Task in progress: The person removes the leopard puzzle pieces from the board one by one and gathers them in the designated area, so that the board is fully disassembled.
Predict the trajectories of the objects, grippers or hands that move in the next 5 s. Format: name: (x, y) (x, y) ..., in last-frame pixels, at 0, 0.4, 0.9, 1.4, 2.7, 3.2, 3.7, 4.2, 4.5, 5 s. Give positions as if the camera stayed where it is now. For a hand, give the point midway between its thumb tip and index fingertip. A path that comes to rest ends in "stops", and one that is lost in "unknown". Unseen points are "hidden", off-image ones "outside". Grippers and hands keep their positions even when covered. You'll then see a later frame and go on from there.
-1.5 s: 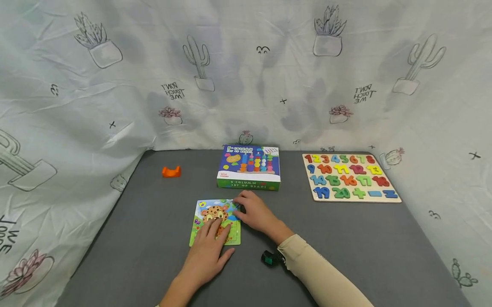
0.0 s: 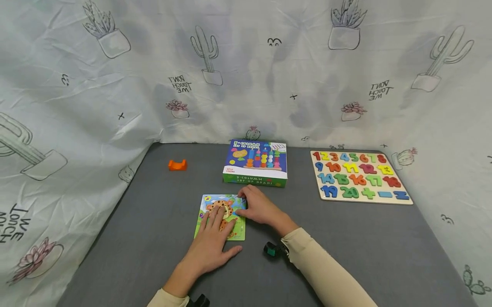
blue-green corner puzzle piece: (238, 203) (238, 202) (238, 202) (241, 202) (295, 199) (299, 203) stops
right hand: (234, 206) (235, 205) (235, 205) (241, 203) (296, 201) (300, 205) (301, 206) (301, 204) (294, 198) (253, 198)

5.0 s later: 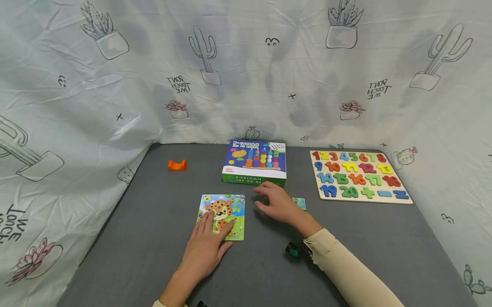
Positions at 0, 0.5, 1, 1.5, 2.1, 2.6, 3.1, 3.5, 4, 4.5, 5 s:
leopard forehead puzzle piece: (221, 202) (221, 202) (221, 202) (221, 202) (221, 202) (221, 202) (222, 201) (226, 201) (251, 195) (265, 197) (273, 199)
right hand: (251, 198) (226, 204) (224, 205) (223, 203) (223, 204) (222, 205) (222, 204) (227, 203) (253, 198) (267, 200) (275, 203)

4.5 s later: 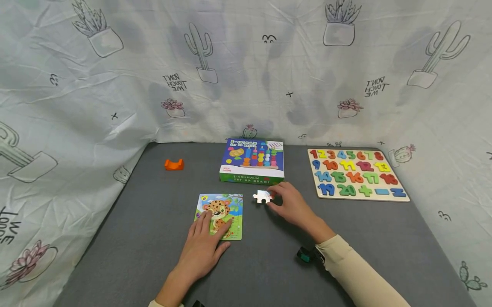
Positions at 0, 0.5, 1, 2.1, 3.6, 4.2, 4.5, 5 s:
leopard forehead puzzle piece: (263, 196) (271, 198) stops
right hand: (265, 200) (273, 202) (275, 203) (276, 203) (214, 204) (210, 206) (211, 202) (207, 201)

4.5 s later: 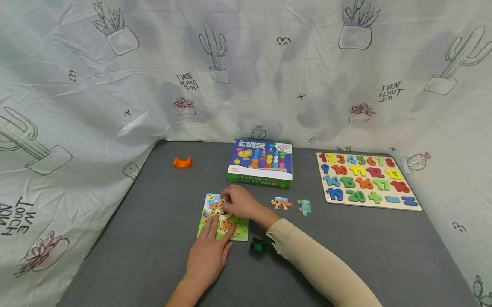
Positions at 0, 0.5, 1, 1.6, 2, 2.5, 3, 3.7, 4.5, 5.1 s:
leopard ear corner puzzle piece: (213, 201) (213, 201) (214, 201) (226, 202) (246, 198) (260, 199) (259, 201) (258, 202) (260, 200) (261, 198)
left hand: (231, 237) (231, 236) (230, 235) (228, 235) (229, 234) (229, 234) (229, 233) (229, 232) (221, 229) (220, 232)
right hand: (218, 201) (215, 200) (214, 199) (226, 199) (248, 196) (262, 198) (260, 200) (258, 201) (232, 214) (232, 213)

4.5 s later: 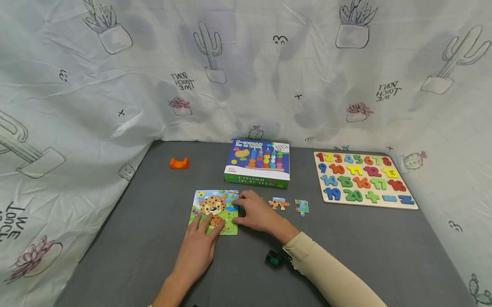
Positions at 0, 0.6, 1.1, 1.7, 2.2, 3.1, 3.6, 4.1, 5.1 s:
pond and grass edge puzzle piece: (229, 212) (229, 212) (229, 210) (229, 208) (239, 205) (272, 210) (293, 217) (302, 225) (303, 227)
right hand: (229, 215) (229, 214) (228, 212) (228, 211) (239, 207) (275, 214) (296, 221) (305, 228) (306, 231)

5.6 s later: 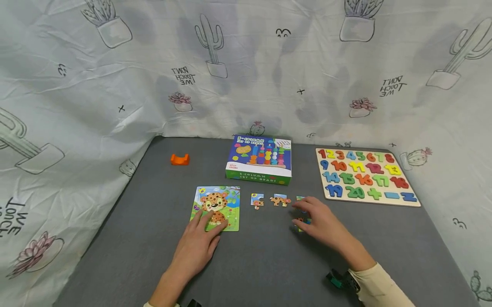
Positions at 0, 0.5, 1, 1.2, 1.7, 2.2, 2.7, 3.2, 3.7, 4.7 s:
leopard mouth puzzle piece: (215, 206) (215, 206) (215, 206) (215, 206) (215, 206) (214, 206) (215, 205) (215, 205) (229, 209) (278, 215)
right hand: (289, 216) (240, 197) (216, 203) (216, 203) (214, 203) (214, 203) (215, 201) (215, 201) (230, 202) (278, 209)

